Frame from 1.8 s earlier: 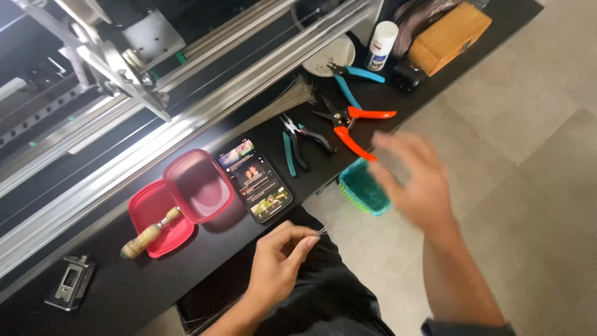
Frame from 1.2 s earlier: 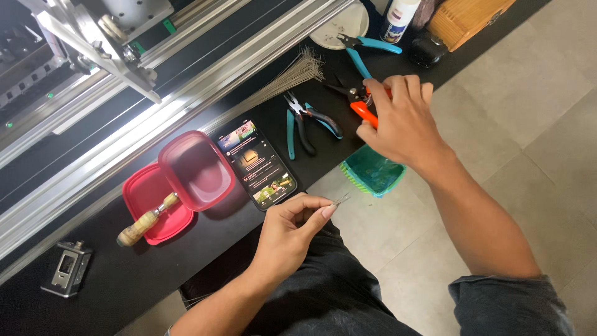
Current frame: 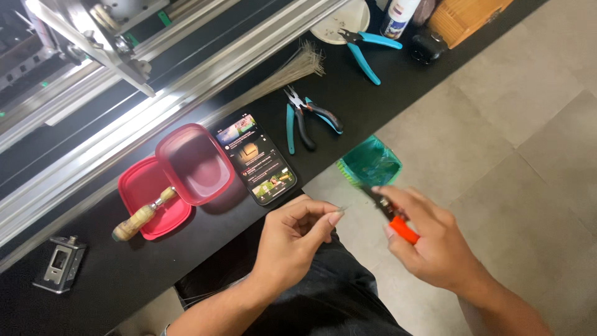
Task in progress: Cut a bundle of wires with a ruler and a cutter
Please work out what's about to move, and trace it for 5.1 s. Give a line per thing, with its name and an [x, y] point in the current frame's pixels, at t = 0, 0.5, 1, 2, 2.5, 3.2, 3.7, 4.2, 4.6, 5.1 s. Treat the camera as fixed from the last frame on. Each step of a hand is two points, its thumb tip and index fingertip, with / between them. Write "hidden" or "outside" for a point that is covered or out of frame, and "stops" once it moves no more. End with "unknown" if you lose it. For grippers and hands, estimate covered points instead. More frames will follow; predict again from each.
orange-handled cutter: [390, 213] [390, 213] [380, 224] [387, 206] [395, 225] [409, 207] [385, 185] [373, 192] [347, 222] [404, 221]
bundle of thin wires: [340, 211] [340, 212] [337, 215] [314, 266] [321, 262] [324, 242] [367, 229] [375, 192] [380, 194] [387, 188]
left hand: [338, 216]/[342, 217] [338, 218]/[341, 218] [335, 223]/[339, 222] [317, 282]/[317, 270] [305, 283]/[311, 274] [320, 257]/[321, 255] [364, 229]/[364, 235] [373, 193]/[376, 196] [379, 199]/[383, 196] [381, 190]/[383, 191]
right hand: [391, 235]/[369, 196] [384, 239]/[367, 196] [371, 236]/[368, 197] [333, 260]/[345, 154] [350, 263]/[347, 147] [338, 234]/[363, 168] [380, 182]/[380, 186] [366, 193]/[365, 193] [346, 217]/[341, 221] [399, 225]/[392, 203]

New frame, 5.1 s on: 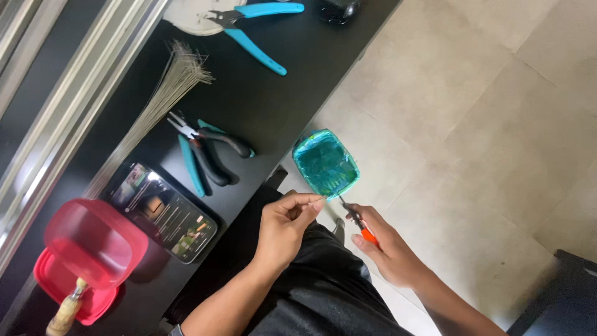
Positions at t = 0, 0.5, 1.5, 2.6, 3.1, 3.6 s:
orange-handled cutter: [360, 224] [355, 217] [241, 137] [233, 133] stops
bundle of thin wires: [328, 197] [333, 201] [281, 250] outside outside outside
left hand: [321, 202]/[325, 201] [331, 202]/[335, 200] [245, 284]/[261, 265] unknown
right hand: [353, 234]/[344, 205] [356, 228]/[340, 202] [233, 167]/[230, 105] outside [353, 99]/[343, 101] [263, 203]/[268, 196]

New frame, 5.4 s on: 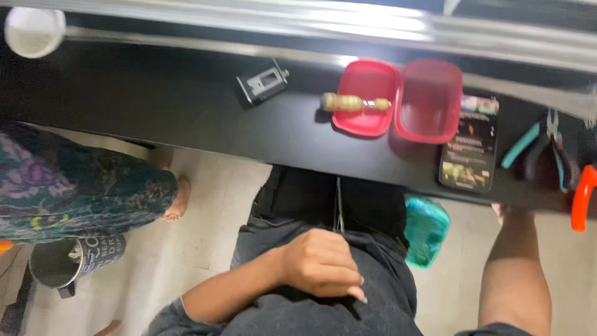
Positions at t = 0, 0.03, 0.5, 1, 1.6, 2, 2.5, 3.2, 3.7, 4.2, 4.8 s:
steel ruler: hidden hidden hidden hidden [417, 256] [300, 226] [321, 223] [321, 220] stops
left hand: [362, 297]/[359, 283] [359, 295]/[355, 281] [333, 268]/[329, 262] [361, 262]/[353, 256] [335, 244]/[332, 258] [307, 200]/[310, 197] [347, 204]/[345, 206] [347, 207]/[346, 208] [352, 217]/[349, 226] [354, 218]/[354, 219] [351, 224]/[352, 223]
right hand: [513, 183]/[513, 186] [509, 186]/[509, 188] [536, 171]/[515, 176] [586, 203]/[564, 207] [439, 283]/[432, 289] [352, 239]/[348, 250] [345, 223]/[337, 210] [339, 231]/[335, 220] [343, 249]/[338, 231] [347, 245]/[342, 237] [344, 247]/[351, 236]

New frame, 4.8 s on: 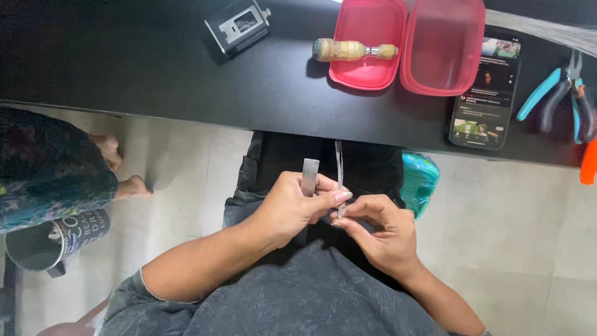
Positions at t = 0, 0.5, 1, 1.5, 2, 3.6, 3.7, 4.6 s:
orange-handled cutter: [590, 161] [590, 161] [590, 161] [590, 161] [590, 161] hidden hidden [337, 207]
bundle of thin wires: [340, 175] [331, 201] [329, 193] [343, 172] [333, 172] [334, 168] [334, 168] [319, 167]
steel ruler: [308, 190] [301, 208] [295, 220] [295, 228] [292, 229] [311, 197] [311, 198] [300, 198]
left hand: [346, 195]/[347, 193] [330, 230]/[329, 230] [313, 192]/[324, 193] [315, 195]/[335, 202] [318, 196]/[332, 201] [316, 198]/[326, 207] [315, 199]/[327, 208] [303, 197]/[317, 206]
right hand: [339, 220]/[347, 208] [333, 189]/[329, 186] [333, 178]/[334, 172] [326, 177]/[329, 171] [318, 180]/[321, 171] unknown

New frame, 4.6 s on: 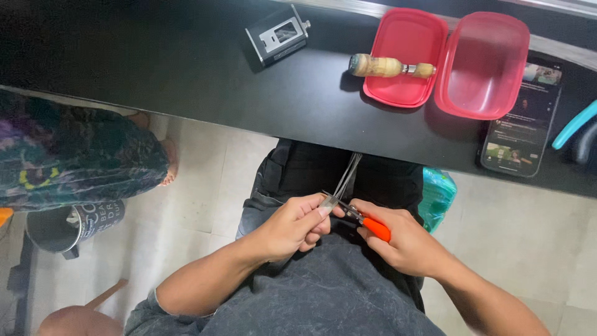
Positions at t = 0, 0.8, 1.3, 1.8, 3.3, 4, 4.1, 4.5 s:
orange-handled cutter: [362, 219] [427, 203] [387, 180] [397, 174] stops
bundle of thin wires: [347, 177] [391, 189] [391, 189] [357, 199] [374, 182] [375, 181] [372, 181] [364, 192]
steel ruler: [325, 207] [354, 119] [334, 179] [321, 200] [329, 203] [329, 208] [329, 208] [331, 202]
left hand: [328, 206]/[340, 216] [419, 134]/[414, 129] [335, 181]/[357, 176] [356, 168]/[361, 179] [367, 194]/[362, 195] [364, 202]/[364, 203] [364, 202]/[364, 203] [354, 226]/[354, 223]
right hand: [365, 232]/[347, 208] [413, 218]/[427, 180] [386, 184]/[396, 159] [369, 166]/[348, 158] [362, 225]/[356, 210] [360, 226]/[356, 215] [360, 226]/[355, 215] [354, 201]/[347, 196]

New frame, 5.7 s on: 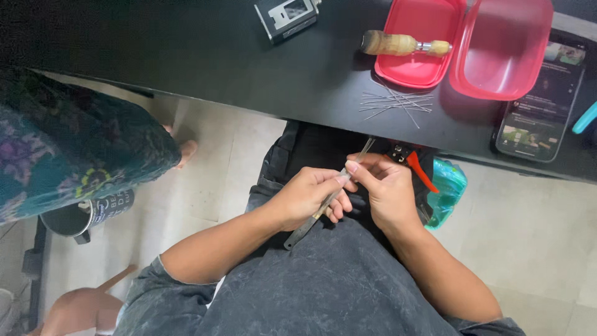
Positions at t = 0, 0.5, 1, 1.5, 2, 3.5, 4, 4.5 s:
orange-handled cutter: [405, 159] [405, 159] [403, 166] [382, 217] [370, 207] [434, 185] stops
bundle of thin wires: [359, 157] [359, 158] [352, 166] [354, 163] [358, 160] [347, 180] [360, 177] [340, 174]
steel ruler: [317, 211] [318, 211] [326, 201] [330, 196] [336, 194] [309, 160] [317, 190] [309, 188]
left hand: [346, 180]/[357, 191] [344, 178]/[353, 190] [328, 200]/[337, 213] [334, 197]/[342, 213] [340, 194]/[350, 209] [315, 153]/[326, 163] [338, 135]/[360, 165] [336, 146]/[349, 158]
right hand: [347, 165]/[350, 157] [348, 165]/[351, 158] [386, 192]/[421, 155] [390, 232]/[368, 209] [368, 220]/[356, 212] [357, 154]/[347, 135] [370, 150]/[375, 146] [356, 141]/[356, 136]

